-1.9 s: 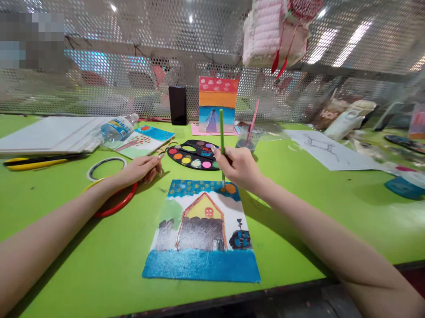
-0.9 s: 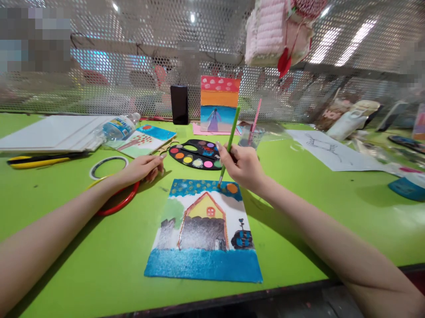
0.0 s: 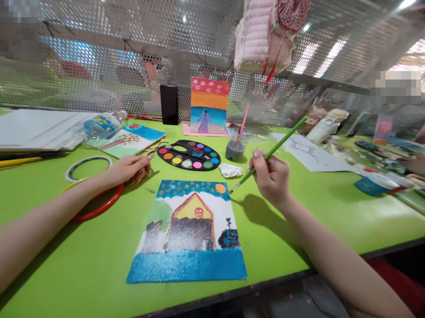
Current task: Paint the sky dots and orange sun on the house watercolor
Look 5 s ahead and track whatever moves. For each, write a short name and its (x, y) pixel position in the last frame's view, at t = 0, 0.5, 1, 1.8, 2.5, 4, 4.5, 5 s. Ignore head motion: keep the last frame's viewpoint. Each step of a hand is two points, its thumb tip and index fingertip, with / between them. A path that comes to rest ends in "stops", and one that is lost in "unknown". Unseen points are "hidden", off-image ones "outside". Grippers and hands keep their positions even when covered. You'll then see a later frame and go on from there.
green paintbrush: (268, 155) (253, 160) (256, 160) (261, 159) (262, 168) (247, 162) (256, 159) (255, 156)
right hand: (252, 150)/(252, 172) (240, 163)/(240, 180) (241, 161)/(243, 180) (243, 159)/(239, 175) (241, 171)/(238, 186) (235, 163)/(232, 173) (241, 159)/(235, 167) (242, 157)/(238, 167)

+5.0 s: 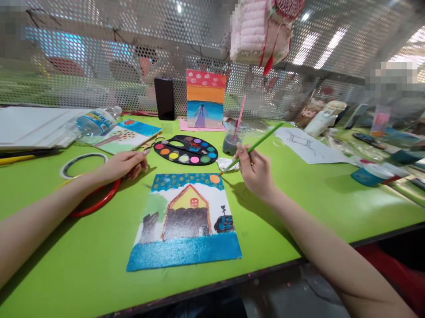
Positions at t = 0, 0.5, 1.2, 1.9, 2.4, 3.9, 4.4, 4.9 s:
green paintbrush: (252, 148) (256, 149) (254, 138) (180, 116) (179, 122) stops
left hand: (149, 154)/(145, 171) (149, 156)/(145, 170) (143, 149)/(146, 155) (144, 151)/(148, 151) (147, 153)/(151, 154) stops
right hand: (238, 150)/(235, 160) (242, 149)/(238, 159) (244, 133)/(239, 141) (170, 115)/(180, 127) (173, 124)/(180, 133) (165, 123)/(177, 137) stops

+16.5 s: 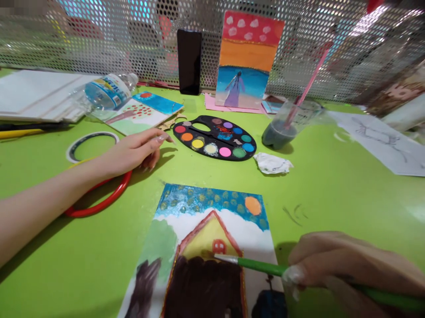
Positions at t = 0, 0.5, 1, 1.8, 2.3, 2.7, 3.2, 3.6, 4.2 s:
green paintbrush: hidden hidden hidden hidden outside (353, 67) (319, 82) stops
pink paintbrush: (308, 87) (308, 87) (308, 87) (308, 87) (308, 87) (308, 87) (308, 87) (306, 81) (378, 46)

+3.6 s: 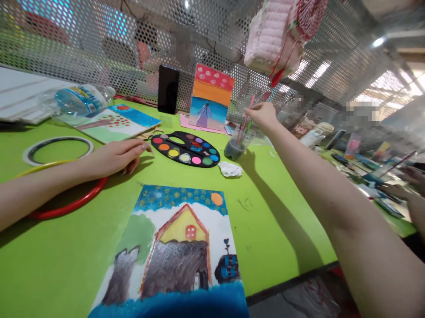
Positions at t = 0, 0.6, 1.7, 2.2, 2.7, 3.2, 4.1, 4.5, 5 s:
pink paintbrush: (246, 117) (268, 107) (294, 81) (307, 71) (292, 101) (320, 97) (322, 121) (324, 122) (324, 127)
left hand: (147, 150)/(149, 152) (147, 151)/(148, 153) (146, 150)/(148, 151) (147, 151)/(148, 152) (145, 151)/(148, 153) (146, 152)/(149, 152) (147, 153)/(146, 159) (148, 153)/(145, 160) (147, 153)/(143, 161)
right hand: (246, 109)/(248, 113) (274, 81)/(279, 93) (295, 57)/(286, 91) (315, 46)/(292, 84) (284, 94)/(278, 117) (330, 75)/(316, 100) (328, 100)/(325, 128) (329, 101)/(324, 127) (328, 108)/(326, 131)

